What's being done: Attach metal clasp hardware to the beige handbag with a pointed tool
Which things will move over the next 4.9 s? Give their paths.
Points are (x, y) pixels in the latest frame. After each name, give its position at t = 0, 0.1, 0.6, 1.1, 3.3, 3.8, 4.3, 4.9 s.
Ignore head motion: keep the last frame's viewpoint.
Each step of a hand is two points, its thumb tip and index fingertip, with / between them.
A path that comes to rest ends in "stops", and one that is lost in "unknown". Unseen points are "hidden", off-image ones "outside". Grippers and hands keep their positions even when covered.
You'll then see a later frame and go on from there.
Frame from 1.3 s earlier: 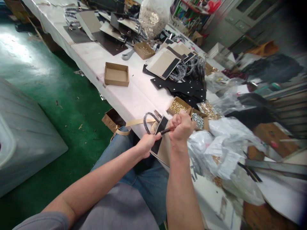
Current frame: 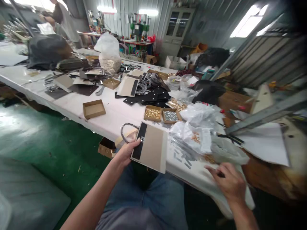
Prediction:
beige and dark brown handbag panel with handle: (151, 147) (148, 147) (147, 141) (159, 165) (146, 152) (148, 149) (138, 147) (142, 149)
left hand: (141, 140)/(144, 140) (140, 141)/(143, 142) (144, 153)/(143, 139) (142, 174)/(144, 153) (129, 160)/(129, 153) (135, 147)/(130, 146) (120, 142)/(120, 140) (124, 141)/(127, 138)
right hand: (206, 168)/(216, 174) (203, 170)/(212, 170) (196, 160)/(203, 150) (169, 172)/(166, 165) (123, 155)/(124, 151) (131, 170)/(129, 155) (207, 138)/(202, 135) (195, 136)/(192, 134)

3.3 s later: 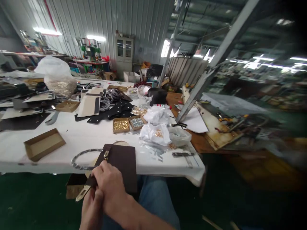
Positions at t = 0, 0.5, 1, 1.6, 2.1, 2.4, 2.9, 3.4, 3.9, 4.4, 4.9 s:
beige and dark brown handbag panel with handle: (118, 167) (119, 163) (112, 166) (115, 166) (114, 174) (117, 174) (115, 177) (109, 183) (108, 183) (104, 183) (107, 184)
small gold clasp fitting: hidden hidden hidden hidden hidden (123, 145) (108, 160) (104, 167) (104, 166) (102, 168) (101, 171)
left hand: (99, 186)/(101, 178) (104, 168)/(102, 169) (89, 169)/(90, 167) (92, 166)/(96, 161) (87, 165)/(97, 161) (90, 165)/(102, 158) (90, 165)/(101, 160) (92, 167)/(102, 162) (89, 168)/(101, 161) (88, 168)/(98, 161) (94, 169)/(99, 162)
right hand: (93, 183)/(94, 178) (105, 196)/(98, 180) (163, 132)/(160, 132) (157, 134)/(155, 133) unknown

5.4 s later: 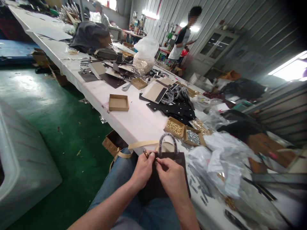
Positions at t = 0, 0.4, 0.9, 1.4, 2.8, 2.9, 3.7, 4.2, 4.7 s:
beige and dark brown handbag panel with handle: (163, 177) (168, 176) (168, 179) (169, 179) (165, 165) (164, 171) (158, 179) (158, 179) (159, 177)
left hand: (155, 153)/(160, 153) (160, 153)/(162, 151) (160, 156)/(156, 152) (158, 162)/(156, 158) (156, 157)/(152, 154) (156, 157)/(153, 154) (152, 160)/(148, 157) (151, 161)/(148, 156) (153, 160)/(151, 156)
right hand: (159, 161)/(155, 163) (158, 159)/(155, 165) (207, 168)/(201, 164) (225, 173)/(222, 169) unknown

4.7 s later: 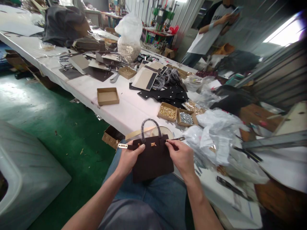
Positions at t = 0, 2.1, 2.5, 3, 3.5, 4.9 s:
beige and dark brown handbag panel with handle: (153, 159) hidden hidden hidden (161, 154) (151, 163)
small gold clasp fitting: hidden hidden hidden hidden (142, 146) (133, 147)
small gold clasp fitting: (166, 141) hidden hidden hidden (177, 144) (166, 138)

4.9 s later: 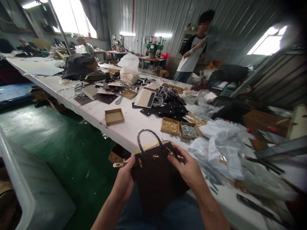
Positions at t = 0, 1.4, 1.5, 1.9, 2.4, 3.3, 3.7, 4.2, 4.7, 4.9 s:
beige and dark brown handbag panel with handle: (159, 179) hidden hidden (180, 207) (177, 166) (170, 162) (174, 162) (174, 162) (172, 161) (171, 161)
small gray metal backing plate: hidden hidden hidden hidden hidden hidden hidden (220, 189) (216, 190) (215, 186)
left hand: (134, 154)/(142, 153) (139, 192)/(141, 157) (142, 200)/(146, 158) (159, 182)/(158, 182) (164, 146)/(156, 152) (157, 143)/(155, 137) (175, 153)/(179, 152) (180, 155)/(182, 149) stops

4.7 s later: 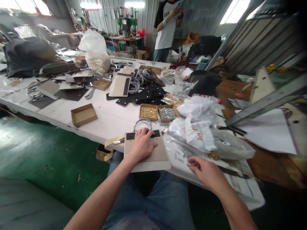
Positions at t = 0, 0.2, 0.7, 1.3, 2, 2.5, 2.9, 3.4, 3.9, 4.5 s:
small gray metal backing plate: (190, 167) (189, 165) (160, 137) (153, 134) stops
left hand: (156, 144)/(155, 136) (156, 145)/(155, 135) (156, 145)/(154, 136) (156, 144)/(153, 134) (156, 147)/(153, 134) (156, 147)/(153, 133) (156, 147)/(153, 134) (156, 146)/(153, 134) (155, 141)/(152, 135) (154, 140)/(150, 140)
right hand: (191, 167)/(189, 164) (191, 165)/(188, 165) (165, 137)/(160, 137) (156, 138)/(153, 135) (156, 139)/(153, 136) (156, 139)/(153, 136) (154, 136)/(155, 132) (153, 136)/(153, 134) stops

